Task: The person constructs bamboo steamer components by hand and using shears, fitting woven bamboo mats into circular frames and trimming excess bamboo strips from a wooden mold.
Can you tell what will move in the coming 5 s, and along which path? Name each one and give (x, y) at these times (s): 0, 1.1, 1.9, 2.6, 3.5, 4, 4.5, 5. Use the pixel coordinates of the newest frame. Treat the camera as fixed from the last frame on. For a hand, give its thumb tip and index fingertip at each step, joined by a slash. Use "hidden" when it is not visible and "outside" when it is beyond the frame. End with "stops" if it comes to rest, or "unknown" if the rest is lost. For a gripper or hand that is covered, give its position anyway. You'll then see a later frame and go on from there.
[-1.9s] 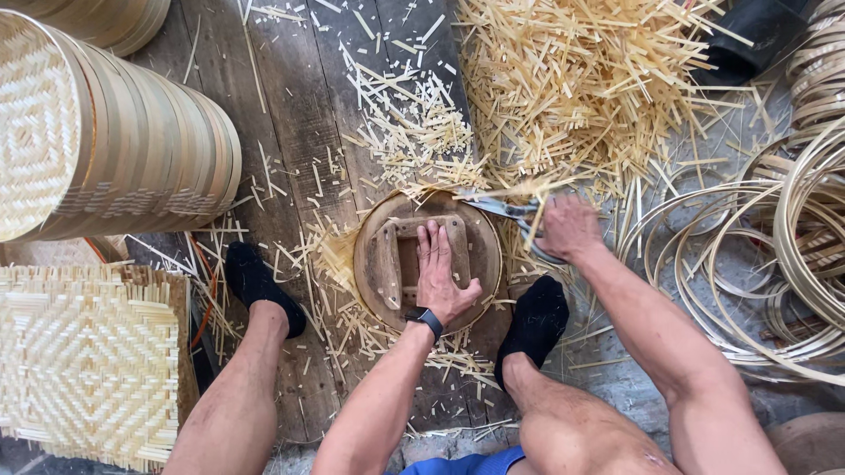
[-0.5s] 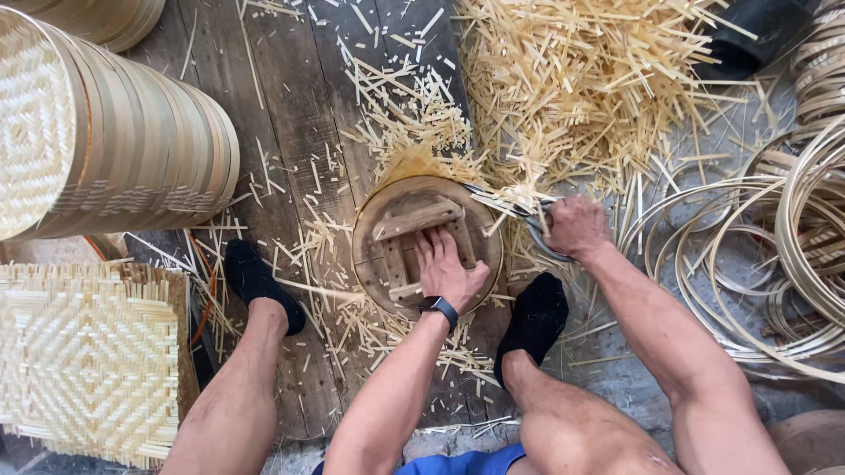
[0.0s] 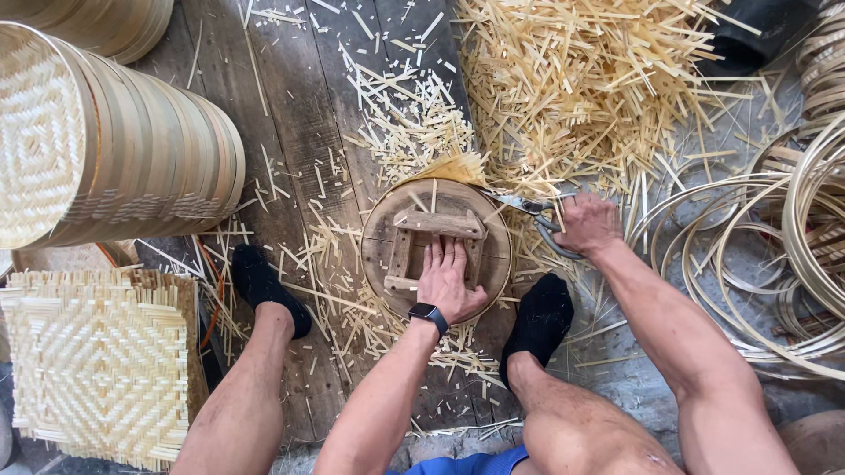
metal shears: (535, 210) (525, 212) (500, 205) (569, 194) stops
round wooden mold: (436, 251) (442, 260) (440, 265) (453, 259) (444, 265) (438, 261) (431, 244) (432, 243)
round woven bamboo tray: (436, 249) (441, 260) (439, 266) (444, 269) (442, 268) (444, 260) (437, 242) (437, 241)
left hand: (478, 287)/(453, 237) (448, 322)/(466, 267) (432, 322)/(459, 283) (478, 188)/(472, 186) (380, 233)/(376, 235) (378, 297)/(382, 300) (392, 299)/(397, 305) (392, 301)/(387, 299)
right hand: (543, 219)/(569, 215) (540, 226)/(563, 205) (527, 216)/(541, 206) (543, 245)/(559, 231) (508, 274)/(514, 267) (507, 272)/(513, 264) (502, 266)/(504, 262) (503, 266)/(509, 268)

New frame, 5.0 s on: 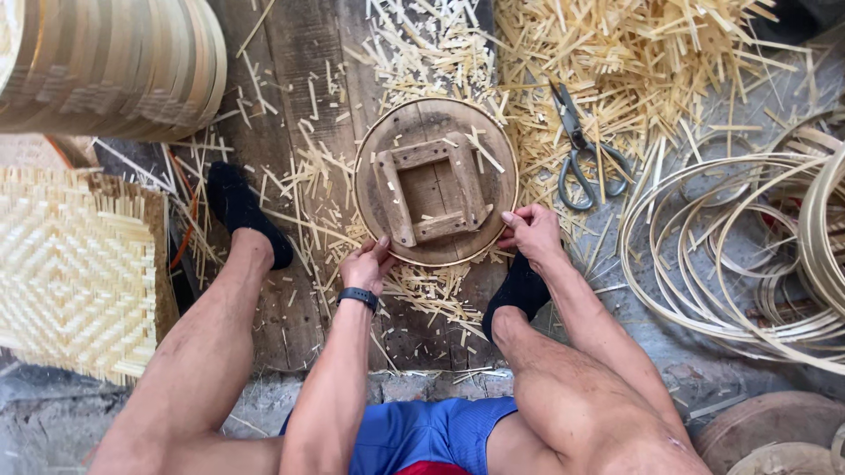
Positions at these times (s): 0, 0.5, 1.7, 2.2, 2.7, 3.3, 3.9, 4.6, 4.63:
round wooden mold: (436, 182) (426, 161) (512, 220) (456, 144) (415, 169) stops
round woven bamboo tray: (436, 182) (413, 163) (374, 134) outside stops
square woven bamboo mat: (69, 274) (69, 274) (69, 274) (69, 274) (69, 274) (43, 278) outside (451, 162) (449, 161)
left hand: (383, 240)/(377, 238) (383, 224)/(366, 205) (358, 203)/(364, 198) (369, 156)/(390, 132) (217, 252)/(215, 234) (165, 273)/(162, 275) (172, 299)/(161, 266) (376, 179)/(365, 174) (376, 180)/(364, 175)
right hand: (505, 215)/(511, 218) (424, 181)/(436, 147) (570, 193)/(540, 170) (544, 154)/(512, 131) (504, 217)/(502, 225) (518, 215)/(513, 216) (551, 169)/(525, 174) (538, 180)/(549, 167) (536, 180)/(551, 166)

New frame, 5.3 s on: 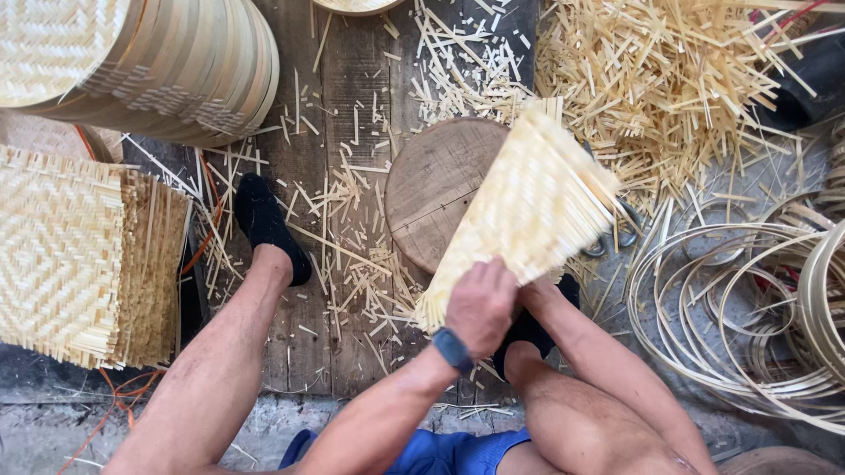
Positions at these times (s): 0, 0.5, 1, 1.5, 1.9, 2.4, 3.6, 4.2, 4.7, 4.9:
square woven bamboo mat: (526, 211) (482, 198) (479, 194) (506, 200) stops
thin bamboo hoop: hidden hidden hidden hidden outside outside (595, 183) (568, 173) (548, 193) (534, 181)
left hand: (492, 276)/(495, 277) (396, 209)/(382, 203) (388, 198)/(362, 182) (380, 181)/(333, 163) (377, 180)/(335, 166) (380, 180)/(338, 164) (419, 137)/(428, 175) (472, 195)/(471, 219) (399, 149)/(435, 159) (390, 140)/(406, 175)
right hand: (469, 256)/(477, 213) (474, 249)/(482, 206) outside outside outside outside outside/(804, 169) (791, 119)/(724, 141) (728, 151)/(673, 151) (720, 149)/(657, 164)

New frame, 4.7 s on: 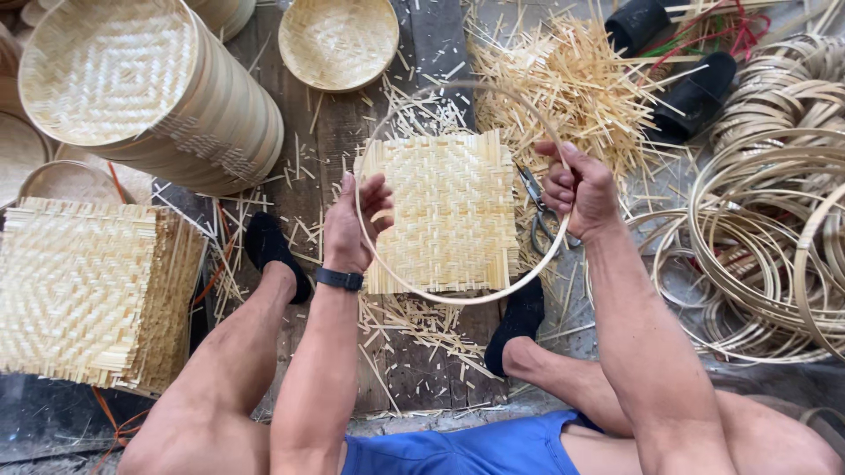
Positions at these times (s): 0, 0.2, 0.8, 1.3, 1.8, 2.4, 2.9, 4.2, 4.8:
square woven bamboo mat: (438, 214) (438, 214) (438, 214) (438, 214) (438, 214) (438, 214) (438, 214) (433, 193) (432, 179)
thin bamboo hoop: (465, 193) (453, 187) (436, 193) (432, 202) (423, 230) (424, 222) (425, 225) (436, 220) (433, 216)
left hand: (346, 177)/(377, 183) (339, 173)/(355, 198) (326, 188)/(340, 210) (344, 206)/(356, 207) (353, 238)/(343, 228) (355, 228)/(345, 215) (358, 240)/(348, 217) (426, 170)/(421, 151) (426, 156)/(423, 163)
right hand: (570, 141)/(541, 150) (566, 141)/(535, 162) (555, 146)/(528, 173) (517, 182)/(524, 175) (492, 222)/(496, 207) (492, 217)/(495, 213) (495, 217)/(498, 214) (404, 293)/(396, 257) (434, 164)/(436, 152)

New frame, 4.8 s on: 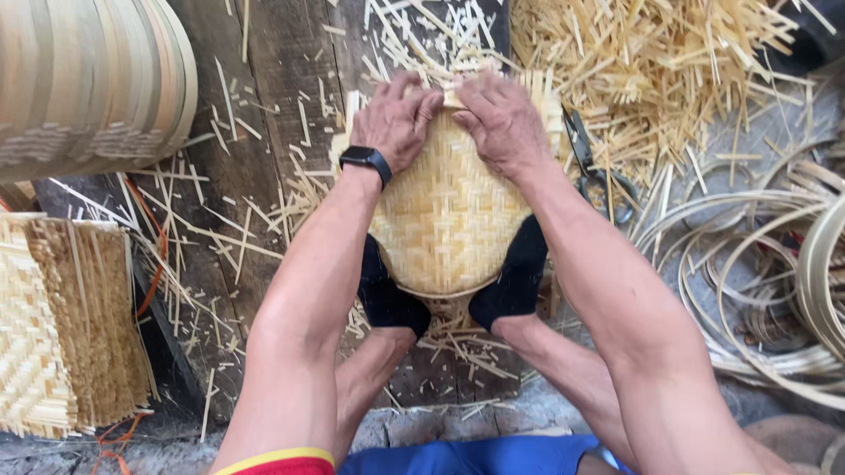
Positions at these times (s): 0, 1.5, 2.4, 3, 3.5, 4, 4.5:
metal shears: (590, 170) (590, 170) (590, 170) (590, 170) (590, 170) (563, 183) (548, 235)
round wooden mold: hidden hidden hidden hidden (455, 204) (427, 236) (415, 241)
square woven bamboo mat: (445, 191) (436, 195) (450, 228) (436, 183) (465, 216) (431, 243) (418, 248)
thin bamboo hoop: (445, 198) (430, 195) (441, 206) (429, 180) (455, 204) (427, 236) (415, 241)
left hand: (439, 96)/(434, 98) (345, 114)/(344, 135) (325, 169)/(306, 160) (326, 160)/(353, 155) (305, 161)/(352, 157) (442, 196)/(374, 183) (475, 237)/(438, 190)
right hand: (451, 118)/(456, 94) (397, 94)/(402, 81) (520, 213)/(504, 185) (531, 152)/(519, 161) (591, 168)/(547, 155) (561, 227)/(594, 202) (537, 254)/(555, 238)

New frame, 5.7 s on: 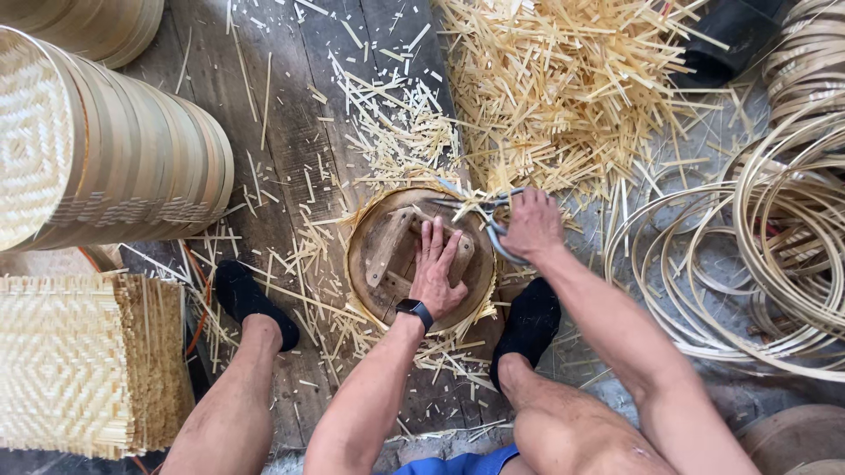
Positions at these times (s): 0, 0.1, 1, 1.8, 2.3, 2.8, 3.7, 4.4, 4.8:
metal shears: (491, 208) (506, 217) (494, 212) (504, 217) (498, 207) (497, 205) (496, 202) (476, 197) (493, 200)
left hand: (461, 285)/(460, 229) (460, 288)/(460, 232) (477, 257)/(426, 232) (470, 293)/(439, 241) (454, 306)/(443, 248) (461, 245)/(395, 231) (458, 257)/(416, 206) (457, 282)/(433, 221) (445, 294)/(440, 230)
right hand: (505, 223)/(526, 209) (526, 227)/(538, 218) (515, 227)/(534, 218) (516, 230)/(541, 216) (513, 222)/(537, 208) (508, 222)/(532, 203) (522, 216)/(529, 209) (508, 217)/(515, 200) (503, 212)/(526, 201)

